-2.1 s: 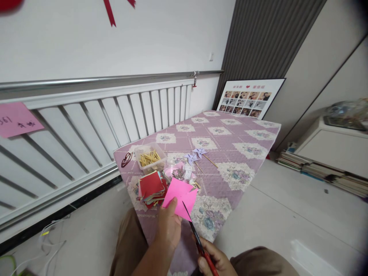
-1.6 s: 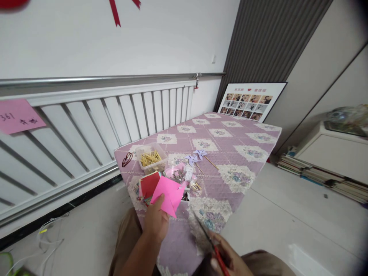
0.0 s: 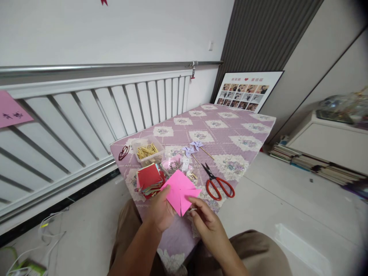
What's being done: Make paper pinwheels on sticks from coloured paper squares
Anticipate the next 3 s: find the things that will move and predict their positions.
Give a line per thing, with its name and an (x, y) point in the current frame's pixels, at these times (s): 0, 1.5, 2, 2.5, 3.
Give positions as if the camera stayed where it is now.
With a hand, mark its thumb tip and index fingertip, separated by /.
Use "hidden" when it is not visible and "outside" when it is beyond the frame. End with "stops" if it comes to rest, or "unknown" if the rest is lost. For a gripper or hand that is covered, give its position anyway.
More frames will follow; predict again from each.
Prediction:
pink paper square: (180, 192) (183, 193) (183, 195) (183, 196) (187, 201)
left hand: (172, 185)/(177, 181) (184, 197)/(182, 193) (183, 198)/(184, 195) (185, 200)/(184, 196) (181, 204)/(183, 204)
right hand: (193, 210)/(187, 198) (190, 205)/(189, 211) (190, 203)/(190, 211) (190, 203)/(192, 212) (197, 203)/(199, 187)

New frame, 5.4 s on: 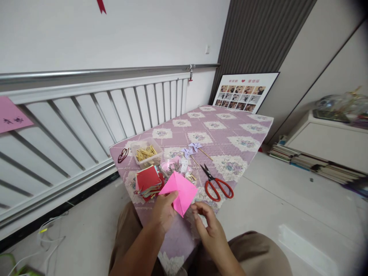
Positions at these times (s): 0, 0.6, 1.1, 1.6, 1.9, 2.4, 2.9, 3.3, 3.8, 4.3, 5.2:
pink paper square: (179, 192) (184, 197) (184, 197) (186, 197) (186, 197) (186, 199) (183, 202) (186, 212) (188, 212) (189, 208) (188, 205)
right hand: (195, 214)/(193, 204) (194, 213)/(189, 208) (193, 211)/(189, 213) (193, 204)/(194, 214) (193, 204)/(195, 215) (192, 206)/(193, 216) (211, 206)/(209, 203) (205, 222)/(190, 222) (196, 215)/(197, 225) (193, 210)/(201, 222) (193, 208)/(199, 216)

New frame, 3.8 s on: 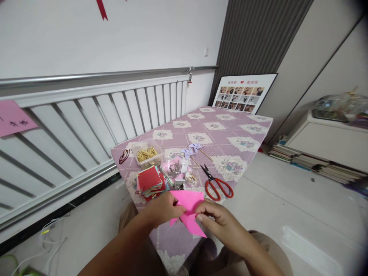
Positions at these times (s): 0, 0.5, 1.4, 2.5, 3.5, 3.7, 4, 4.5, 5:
pink paper square: (188, 210) (189, 206) (188, 203) (190, 196) (191, 197) (190, 197) (190, 197) (192, 197) (194, 198)
left hand: (181, 210)/(172, 212) (184, 210)/(178, 212) (183, 209)/(179, 212) (180, 204)/(183, 201) (189, 198)/(188, 196) (189, 197)/(187, 194) (190, 197)/(189, 194) (190, 198)/(190, 195) (178, 187)/(181, 189)
right hand: (196, 213)/(197, 222) (193, 208)/(201, 219) (193, 206)/(199, 214) (194, 194)/(206, 181) (193, 197)/(207, 183) stops

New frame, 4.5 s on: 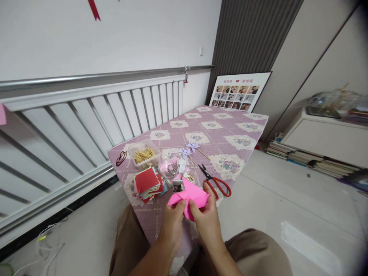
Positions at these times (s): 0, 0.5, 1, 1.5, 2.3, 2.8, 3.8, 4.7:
left hand: (186, 198)/(187, 195) (174, 188)/(178, 189) (185, 197)/(183, 200) (184, 195)/(181, 199) (185, 196)/(184, 197) (183, 194)/(182, 197) (184, 195)/(181, 201) (176, 198)/(175, 193)
right hand: (191, 197)/(204, 183) (192, 198)/(204, 183) (191, 199)/(203, 182) (190, 199)/(201, 183) (191, 198)/(201, 183) (190, 198)/(200, 183) (199, 195)/(203, 183) (194, 204)/(189, 198)

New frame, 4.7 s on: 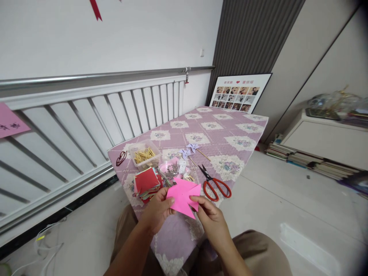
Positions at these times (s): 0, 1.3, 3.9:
pink paper square: (183, 196) (180, 210) (178, 208)
tortoiseshell eyeglasses: (121, 158) (121, 156) (181, 217)
left hand: (177, 198)/(175, 194) (121, 169)/(121, 166) unknown
right hand: (194, 205)/(190, 199) (190, 208)/(188, 201) (195, 230)/(188, 223)

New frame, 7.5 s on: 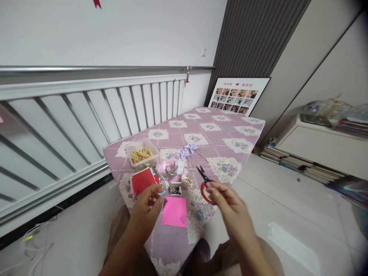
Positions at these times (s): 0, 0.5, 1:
pink paper square: (175, 212) (177, 213) (179, 196)
left hand: (159, 202)/(159, 191) (169, 206)/(168, 209) (172, 194)/(170, 191)
right hand: (215, 196)/(212, 190) (194, 211)/(192, 209) (197, 217)/(200, 205)

